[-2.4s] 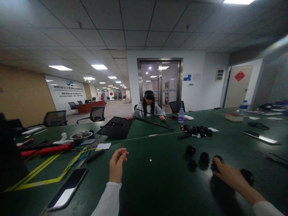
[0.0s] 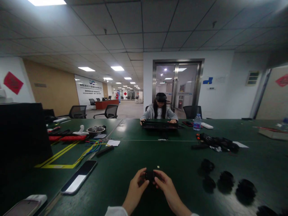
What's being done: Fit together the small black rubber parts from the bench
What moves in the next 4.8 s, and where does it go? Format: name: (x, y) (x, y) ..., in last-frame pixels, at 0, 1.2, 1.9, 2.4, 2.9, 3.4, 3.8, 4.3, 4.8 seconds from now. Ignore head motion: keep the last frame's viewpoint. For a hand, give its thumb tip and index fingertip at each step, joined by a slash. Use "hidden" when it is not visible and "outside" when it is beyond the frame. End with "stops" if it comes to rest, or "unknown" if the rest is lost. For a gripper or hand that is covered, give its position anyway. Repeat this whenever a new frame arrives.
left hand: (148, 181)/(147, 169) (148, 182)/(148, 171) (150, 183)/(148, 171) (149, 178)/(149, 178) (146, 175)/(148, 175) (147, 177)/(147, 171) (150, 181)/(148, 171) (149, 180)/(148, 174) (148, 177)/(148, 174)
right hand: (156, 177)/(154, 170) (155, 177)/(153, 172) (156, 176)/(153, 172) (156, 177)/(153, 174) stops

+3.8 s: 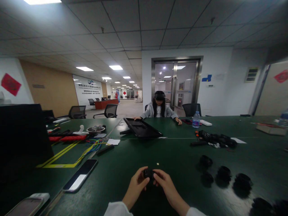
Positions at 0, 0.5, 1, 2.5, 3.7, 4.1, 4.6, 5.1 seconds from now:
left hand: (149, 177)/(148, 168) (148, 176)/(147, 171) (147, 174)/(148, 171) (148, 175)/(149, 174) (145, 180)/(146, 169) stops

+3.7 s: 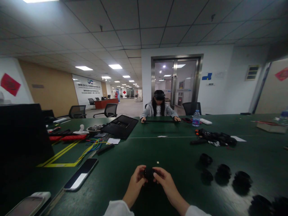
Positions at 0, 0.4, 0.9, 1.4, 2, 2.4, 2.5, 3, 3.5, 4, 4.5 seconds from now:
left hand: (145, 178)/(146, 168) (148, 175)/(147, 169) (147, 173)/(146, 167) (146, 172)/(145, 169) (147, 174)/(147, 170) (148, 178)/(148, 170) (149, 178)/(148, 171) (148, 177)/(148, 174) (149, 176)/(148, 176) (148, 178)/(148, 166) (149, 179)/(148, 167)

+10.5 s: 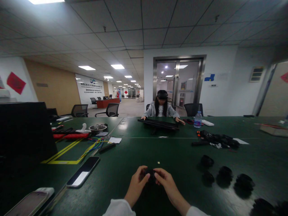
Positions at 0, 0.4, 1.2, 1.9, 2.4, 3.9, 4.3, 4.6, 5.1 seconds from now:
black threaded rubber fitting: (151, 173) (151, 173) (153, 172) (180, 165) (191, 163) (199, 159) (213, 169) (224, 177) (223, 177)
small black ring nut: hidden hidden (145, 171) (135, 164) (133, 165) hidden hidden hidden hidden
left hand: (149, 173)/(148, 169) (151, 179)/(149, 166) (145, 169)/(146, 175) (136, 164)/(137, 165) (137, 166)/(133, 161) (147, 176)/(147, 166) stops
right hand: (155, 173)/(153, 170) (156, 171)/(154, 170) (158, 170)/(155, 168) (183, 161)/(182, 160) (190, 161)/(192, 161) (198, 156)/(198, 157) unknown

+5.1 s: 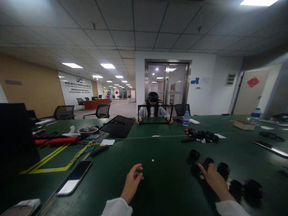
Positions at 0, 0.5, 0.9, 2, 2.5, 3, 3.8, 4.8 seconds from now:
black threaded rubber fitting: (207, 166) (210, 164) (208, 170) (211, 173) stops
black threaded rubber fitting: (253, 188) (253, 188) (253, 188) (230, 177) (218, 172) (149, 169) (146, 169) (145, 169)
left hand: (142, 172)/(142, 165) (142, 172)/(142, 166) (142, 172)/(142, 166) (142, 173)/(142, 166) (143, 173)/(143, 166) (146, 178)/(143, 163) (143, 171)/(141, 164) (144, 171)/(143, 170)
right hand: (199, 164)/(206, 168) (206, 161)/(209, 159) (211, 172)/(207, 165) unknown

